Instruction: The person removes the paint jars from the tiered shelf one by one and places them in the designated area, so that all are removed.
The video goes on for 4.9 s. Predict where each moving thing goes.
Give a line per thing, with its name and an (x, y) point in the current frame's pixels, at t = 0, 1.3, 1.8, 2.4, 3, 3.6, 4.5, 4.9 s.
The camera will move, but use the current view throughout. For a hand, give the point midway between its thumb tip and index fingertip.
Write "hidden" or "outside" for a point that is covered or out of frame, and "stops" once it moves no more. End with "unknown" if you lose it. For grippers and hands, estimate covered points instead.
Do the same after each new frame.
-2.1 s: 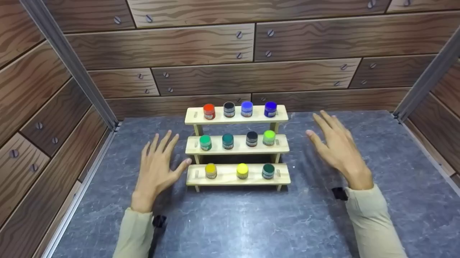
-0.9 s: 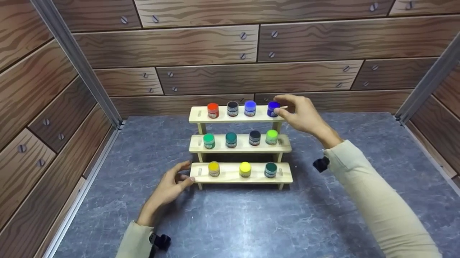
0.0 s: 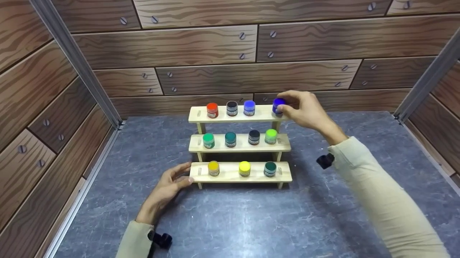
dark blue paint jar: (278, 107) (302, 125) (300, 140) (299, 146) stops
light blue paint jar: (249, 108) (249, 108) (249, 108) (249, 108) (249, 108) (249, 108) (249, 108) (260, 103)
right hand: (283, 107) (306, 126) (304, 141) (302, 147) (304, 128) (280, 105) (253, 109) (264, 105)

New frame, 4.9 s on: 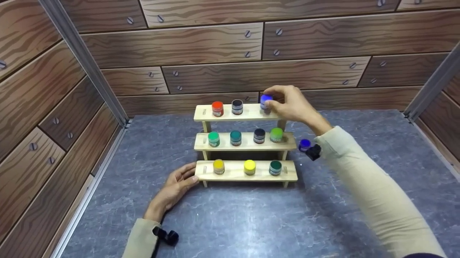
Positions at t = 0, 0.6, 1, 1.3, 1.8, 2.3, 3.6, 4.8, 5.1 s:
light blue paint jar: (266, 102) (299, 102) (312, 111) (319, 120) (321, 134) (320, 143) stops
right hand: (270, 104) (302, 105) (316, 113) (322, 122) (325, 135) (324, 143) (309, 111) (242, 108) (241, 109)

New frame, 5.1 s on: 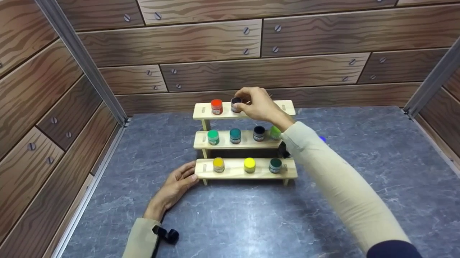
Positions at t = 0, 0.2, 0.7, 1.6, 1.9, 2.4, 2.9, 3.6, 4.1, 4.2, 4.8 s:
black paint jar: (236, 105) (237, 105) (249, 103) (296, 105) (309, 107) (328, 116) (335, 130) (332, 142) stops
right hand: (240, 107) (241, 106) (253, 106) (299, 108) (312, 110) (331, 117) (338, 130) (335, 142) (335, 136) (335, 131) (304, 103)

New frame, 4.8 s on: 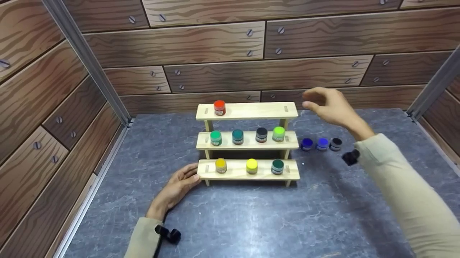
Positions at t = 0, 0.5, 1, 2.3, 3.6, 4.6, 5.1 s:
red paint jar: (220, 108) (220, 108) (220, 108) (233, 104) (313, 103) (349, 122) (350, 136)
right hand: (307, 105) (272, 100) (240, 102) (236, 107) (315, 107) (350, 124) (353, 138)

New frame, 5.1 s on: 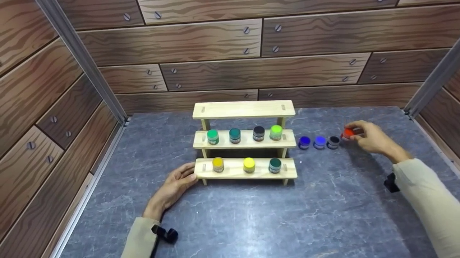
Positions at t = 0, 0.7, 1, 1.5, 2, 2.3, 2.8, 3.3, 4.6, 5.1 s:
red paint jar: (347, 134) (347, 141) stops
lime green paint jar: (276, 133) (276, 133) (276, 133) (276, 133) (276, 133) (276, 133) (276, 133) (276, 132) (298, 129) (308, 136)
right hand: (351, 136) (351, 143) (351, 144) (346, 132) (322, 124) (310, 126) (288, 132) (278, 135) (299, 132) (309, 138)

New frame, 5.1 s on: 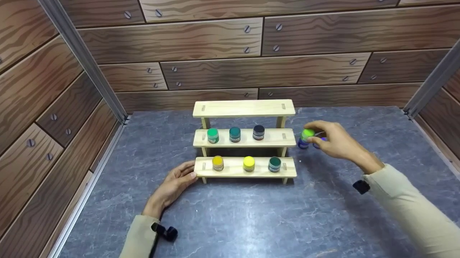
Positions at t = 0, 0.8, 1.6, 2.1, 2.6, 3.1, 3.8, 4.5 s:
lime green paint jar: (308, 135) (306, 153) stops
dark navy paint jar: (258, 132) (258, 132) (258, 132) (258, 132) (258, 132) (258, 132) (259, 132) (272, 131)
right hand: (309, 137) (310, 155) (312, 149) (309, 133) (293, 131) (273, 133) (263, 135) (274, 134)

